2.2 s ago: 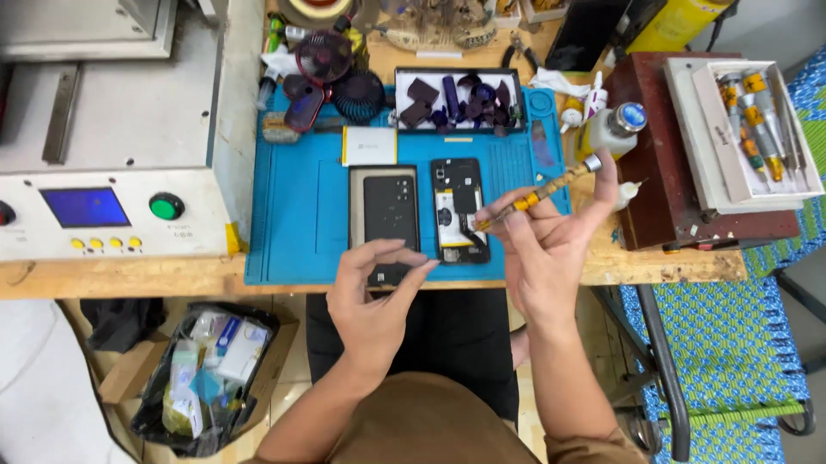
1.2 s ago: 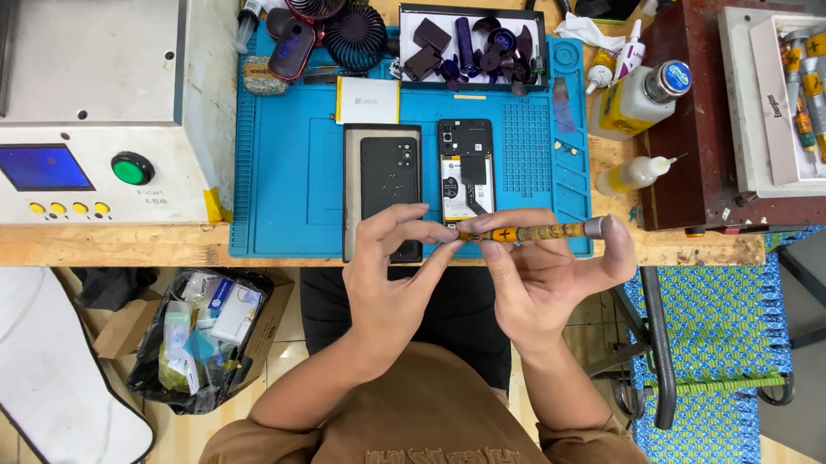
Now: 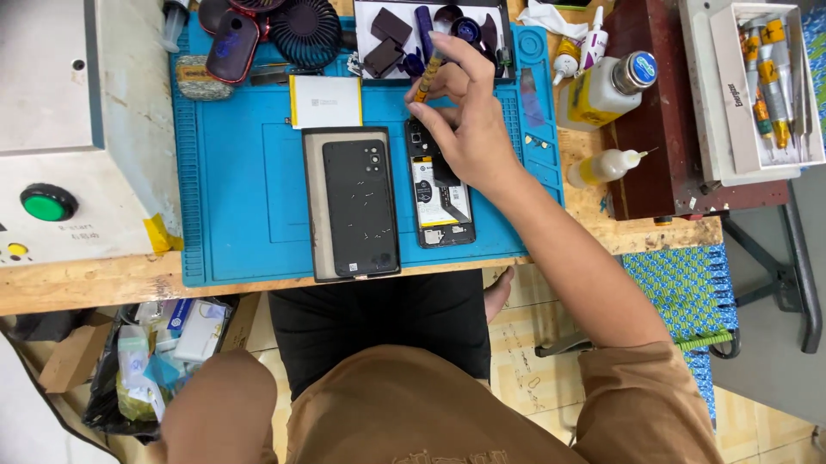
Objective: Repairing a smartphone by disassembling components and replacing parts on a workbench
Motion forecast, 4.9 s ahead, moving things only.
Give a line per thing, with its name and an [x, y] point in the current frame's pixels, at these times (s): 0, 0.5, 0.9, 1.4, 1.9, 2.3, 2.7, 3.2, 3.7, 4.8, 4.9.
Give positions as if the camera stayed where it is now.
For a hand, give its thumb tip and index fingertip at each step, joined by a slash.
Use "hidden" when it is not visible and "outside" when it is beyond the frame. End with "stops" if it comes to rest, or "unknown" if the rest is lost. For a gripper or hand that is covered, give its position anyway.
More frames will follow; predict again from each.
yellow precision screwdriver: [427, 77] [430, 86] [431, 75] [428, 75] [426, 75] [417, 73] [418, 77] [419, 70] [521, 53] [528, 146] [527, 142]
right hand: [414, 105]/[441, 40] [414, 113]/[438, 53] [416, 97]/[431, 41] [416, 99]/[431, 44] [421, 94]/[434, 43] [418, 98]/[421, 48] [414, 98]/[421, 42] [409, 98]/[422, 32] [480, 79]/outside [485, 146]/[593, 128] [486, 144]/[591, 122]

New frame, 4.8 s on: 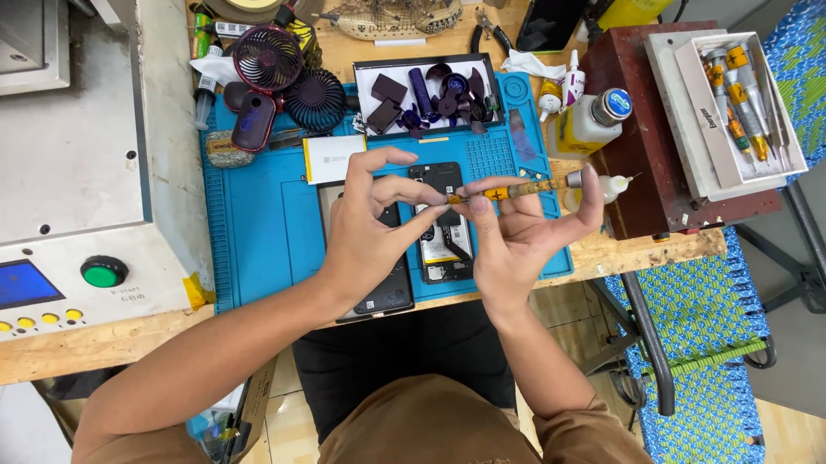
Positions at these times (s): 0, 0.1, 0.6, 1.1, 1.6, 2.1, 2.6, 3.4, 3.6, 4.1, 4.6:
yellow precision screwdriver: [516, 189] [515, 186] [510, 108] [494, 128] [479, 136] [483, 141] [484, 134] stops
left hand: [445, 211]/[410, 161] [444, 210]/[410, 163] [392, 149]/[377, 124] [357, 190]/[353, 193] [353, 206]/[349, 210] [378, 229]/[368, 223] [378, 227]/[370, 229] [418, 241]/[415, 231] [421, 239]/[414, 232] [416, 240]/[411, 238] [420, 225]/[419, 224]
right hand: [479, 191]/[571, 172] [479, 189]/[569, 166] [483, 131]/[540, 77] [473, 148]/[513, 99] [466, 159]/[491, 112] [474, 150]/[502, 112] [471, 151]/[497, 110] [464, 156]/[493, 108] [464, 155]/[498, 104] [463, 155]/[498, 105] [467, 152]/[490, 107]

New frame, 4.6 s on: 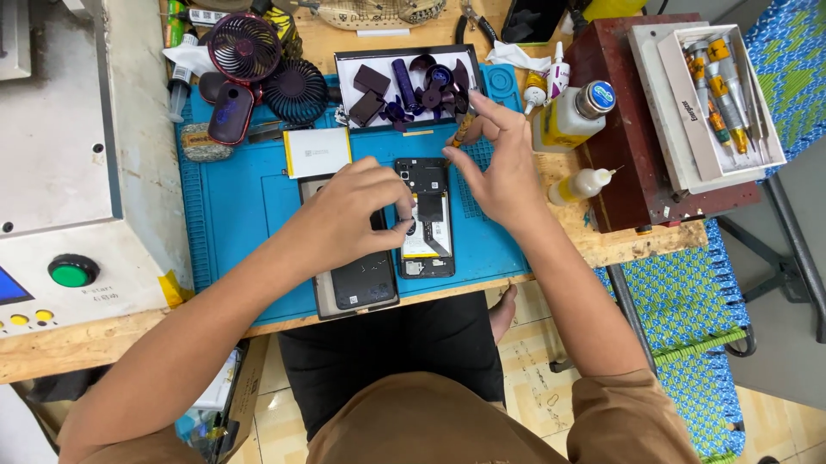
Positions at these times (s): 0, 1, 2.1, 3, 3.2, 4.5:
yellow precision screwdriver: [463, 129] [504, 180] [491, 182] [500, 140] [473, 121] [451, 129]
left hand: [404, 222]/[402, 222] [399, 236]/[350, 257] [406, 218]/[373, 226] [414, 211]/[389, 163] [373, 157]/[362, 131] [352, 234]/[343, 225]
right hand: [451, 148]/[473, 102] [475, 196]/[573, 127] [440, 183]/[564, 157] [462, 149]/[569, 105] [453, 136]/[497, 87] [445, 139]/[467, 103]

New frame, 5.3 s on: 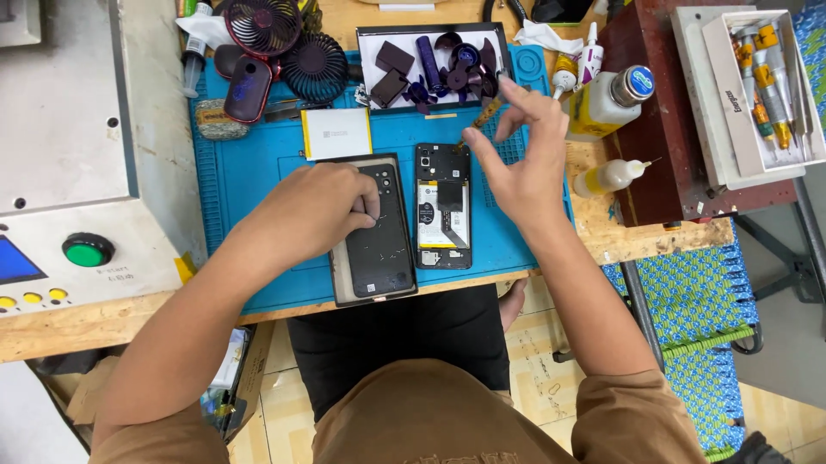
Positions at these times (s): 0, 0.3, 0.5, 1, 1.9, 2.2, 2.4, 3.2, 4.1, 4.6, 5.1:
yellow precision screwdriver: [485, 115] [480, 115] [473, 119] [476, 117] [535, 183] [531, 178] [528, 173] [472, 194] [487, 96] [478, 99] [475, 106]
left hand: [366, 221]/[368, 224] [367, 220]/[369, 224] [375, 211]/[373, 212] [394, 193]/[393, 184] [448, 230]/[422, 216] [446, 227]/[421, 211] [445, 225]/[420, 211] [423, 192]/[428, 182] [380, 221]/[358, 203] [377, 239]/[353, 214] [371, 237]/[353, 216]
right hand: [471, 130]/[497, 94] [467, 134]/[493, 87] [455, 141]/[486, 93] [462, 136]/[493, 84] [496, 190]/[599, 149] [494, 183]/[597, 146] [492, 180]/[593, 143] [446, 199]/[502, 188] [465, 122]/[509, 64] [457, 126]/[496, 70] [456, 132]/[491, 80]

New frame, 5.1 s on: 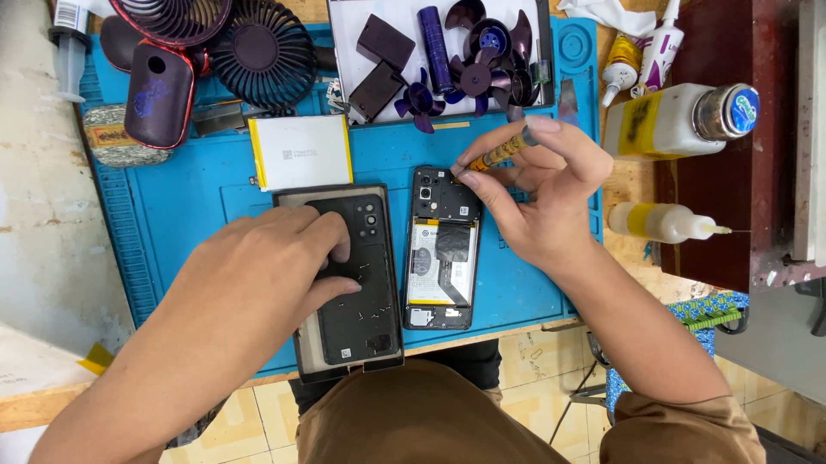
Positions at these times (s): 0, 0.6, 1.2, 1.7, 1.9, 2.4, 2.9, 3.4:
yellow precision screwdriver: [501, 152] [483, 173] [497, 162] [487, 164] [487, 162] [479, 152] [536, 175] [532, 192]
left hand: [349, 292]/[326, 267] [366, 268]/[353, 264] [357, 276]/[340, 277] [353, 279]/[338, 289] [345, 278]/[341, 289] [383, 247]/[380, 244] [444, 276]/[415, 256] [445, 272]/[417, 254]
right hand: [467, 174]/[533, 131] [479, 174]/[512, 155] [472, 174]/[518, 135] [464, 180]/[516, 139] [465, 176]/[512, 136] [453, 178]/[498, 124] [508, 216]/[617, 90] [492, 229]/[601, 128]

